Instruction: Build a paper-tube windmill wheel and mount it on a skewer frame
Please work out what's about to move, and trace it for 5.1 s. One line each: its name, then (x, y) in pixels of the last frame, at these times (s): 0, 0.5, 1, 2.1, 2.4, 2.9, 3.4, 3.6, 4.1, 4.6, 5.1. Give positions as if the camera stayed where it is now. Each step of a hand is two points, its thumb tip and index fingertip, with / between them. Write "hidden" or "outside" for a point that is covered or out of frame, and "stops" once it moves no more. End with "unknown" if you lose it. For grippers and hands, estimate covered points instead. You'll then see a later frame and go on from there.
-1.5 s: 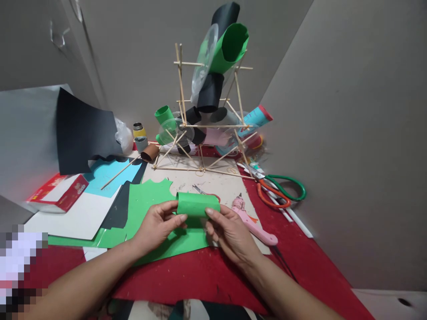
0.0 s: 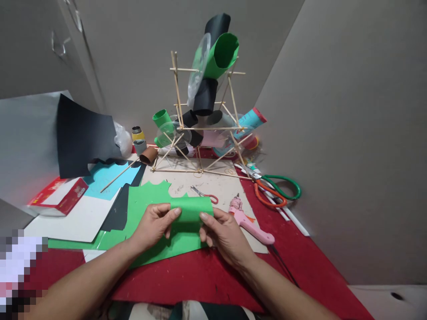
green paper tube: (191, 210) (191, 209) (187, 199) (195, 203) (189, 206) (191, 204) (191, 208) (189, 210) (188, 209) (193, 213) (189, 216)
left hand: (182, 209)/(169, 225) (187, 215)/(179, 227) (180, 213)/(181, 219) (181, 221)/(181, 200) (183, 212)/(177, 224) (185, 205)/(177, 212) (188, 207)/(183, 215) (185, 209)/(183, 217) (183, 209)/(183, 219) (181, 208)/(176, 220) (180, 212)/(178, 220)
right hand: (199, 212)/(197, 220) (197, 216)/(196, 222) (207, 208)/(204, 196) (210, 200)/(210, 204) (210, 200)/(206, 210) (200, 209)/(202, 217) (197, 216)/(195, 218) (194, 221)/(192, 218) (196, 214)/(197, 224) (201, 213)/(203, 223) (198, 218)/(203, 225)

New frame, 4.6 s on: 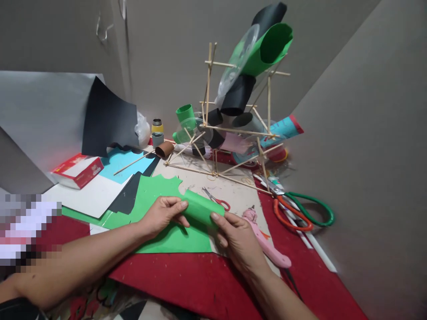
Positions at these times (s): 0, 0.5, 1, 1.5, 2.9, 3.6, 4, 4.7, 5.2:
green paper tube: (204, 211) (198, 212) (195, 213) (197, 205) (201, 196) (195, 189) (191, 191) (207, 186) (197, 183)
left hand: (191, 202)/(184, 214) (191, 205)/(186, 214) (190, 209)/(191, 216) (188, 196)/(184, 209) (193, 191)/(198, 167) (201, 208)/(194, 166) (199, 210)/(193, 168) (192, 189)/(187, 178) (193, 188)/(190, 191)
right hand: (211, 213)/(211, 224) (207, 216)/(210, 225) (204, 218)/(211, 230) (208, 213)/(210, 224) (270, 203)/(263, 220) (201, 200)/(192, 191) (195, 200)/(200, 207) (215, 181)/(219, 181) (207, 179)/(214, 179)

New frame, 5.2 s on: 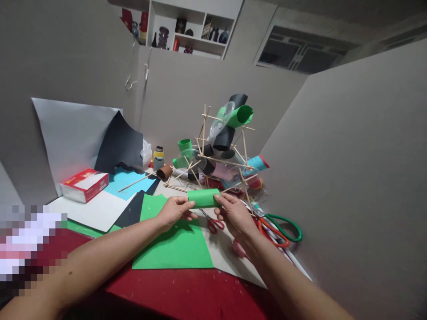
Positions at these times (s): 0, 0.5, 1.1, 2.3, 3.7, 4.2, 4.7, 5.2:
green paper tube: (204, 198) (202, 201) (202, 204) (206, 209) (198, 205) (200, 206) stops
left hand: (200, 202)/(195, 207) (199, 203)/(195, 206) (199, 204)/(196, 209) (200, 209)/(193, 216) (198, 204)/(193, 208) stops
right hand: (212, 195)/(215, 197) (208, 197)/(210, 201) (208, 202)/(208, 207) (213, 207)/(212, 218) (197, 208)/(199, 211) (202, 206)/(202, 211) stops

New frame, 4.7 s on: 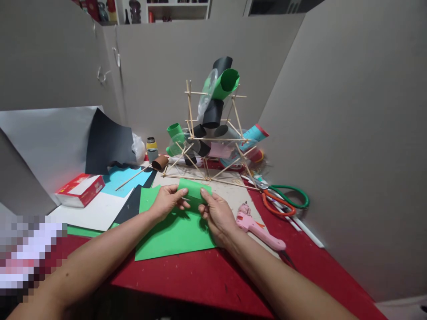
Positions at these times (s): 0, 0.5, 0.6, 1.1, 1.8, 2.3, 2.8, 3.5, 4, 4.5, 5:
green paper tube: (194, 193) (195, 191) (194, 193) (195, 192) (192, 189) (194, 189) (194, 190) (196, 189) (230, 184) (215, 193) (208, 184)
left hand: (192, 191)/(189, 196) (192, 190)/(188, 195) (193, 193)/(189, 196) (194, 194)/(189, 196) (187, 184)/(184, 189) (189, 187)/(186, 191) (193, 190)/(189, 195) (188, 184)/(184, 192) (183, 187)/(185, 191) (185, 190)/(186, 194) (189, 192)/(188, 196)
right hand: (198, 188)/(199, 195) (196, 191)/(196, 195) (192, 194)/(195, 196) (193, 195)/(195, 198) (201, 188)/(199, 194) (195, 193)/(195, 194) (195, 193)/(196, 196) (202, 187)/(201, 193) (230, 178)/(235, 183) (239, 167)/(234, 168) (203, 202)/(197, 183)

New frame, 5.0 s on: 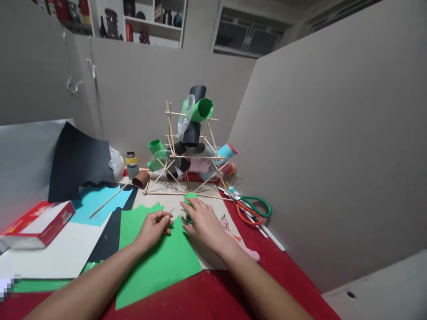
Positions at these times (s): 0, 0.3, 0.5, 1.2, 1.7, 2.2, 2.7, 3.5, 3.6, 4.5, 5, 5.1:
green paper tube: (191, 204) (194, 207) (193, 207) (204, 241) (199, 230) (191, 220) (191, 226) (192, 233) (192, 240) (195, 247) (198, 262) (204, 251)
left hand: (174, 215)/(173, 218) (174, 216)/(174, 219) (174, 217)/(174, 220) (194, 239)/(201, 225) (194, 225)/(193, 219) (188, 219)/(187, 216) (190, 224)/(188, 224) (191, 227)/(193, 222) (190, 231)/(191, 226) (194, 252)/(200, 245) (193, 235)/(196, 224) (189, 225)/(191, 215)
right hand: (188, 223)/(181, 203) (203, 220)/(194, 202) (204, 216)/(197, 202) (210, 225)/(211, 233) (200, 199)/(197, 206) (195, 211)/(189, 211) (197, 220)/(196, 224) (196, 228)/(196, 225) (195, 230)/(195, 228) (202, 247)/(201, 255) (206, 227)/(206, 239) (209, 221)/(209, 230)

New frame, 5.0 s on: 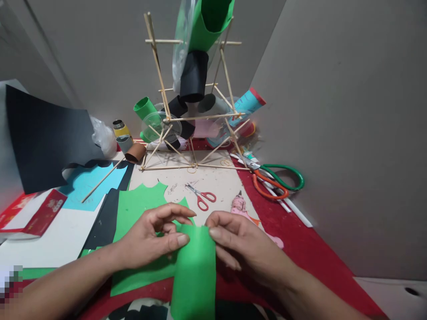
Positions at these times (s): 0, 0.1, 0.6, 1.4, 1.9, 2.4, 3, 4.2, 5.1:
green paper tube: (195, 271) (204, 256) (185, 244) (191, 253) (193, 262) (194, 262) (193, 281) (192, 283) (185, 286)
left hand: (189, 236)/(194, 217) (184, 223)/(188, 205) (166, 209)/(172, 197) (187, 264)/(198, 256) (192, 275)/(196, 284) (193, 278)/(202, 276) (199, 267)/(183, 267) (198, 274)/(200, 275) (193, 276)/(191, 263)
right hand: (208, 227)/(208, 236) (212, 216)/(212, 223) (206, 215)/(207, 226) (201, 254)/(208, 270) (200, 264)/(205, 279) (209, 267)/(196, 281) (203, 277)/(194, 278) (203, 277)/(207, 278) (201, 273)/(200, 271)

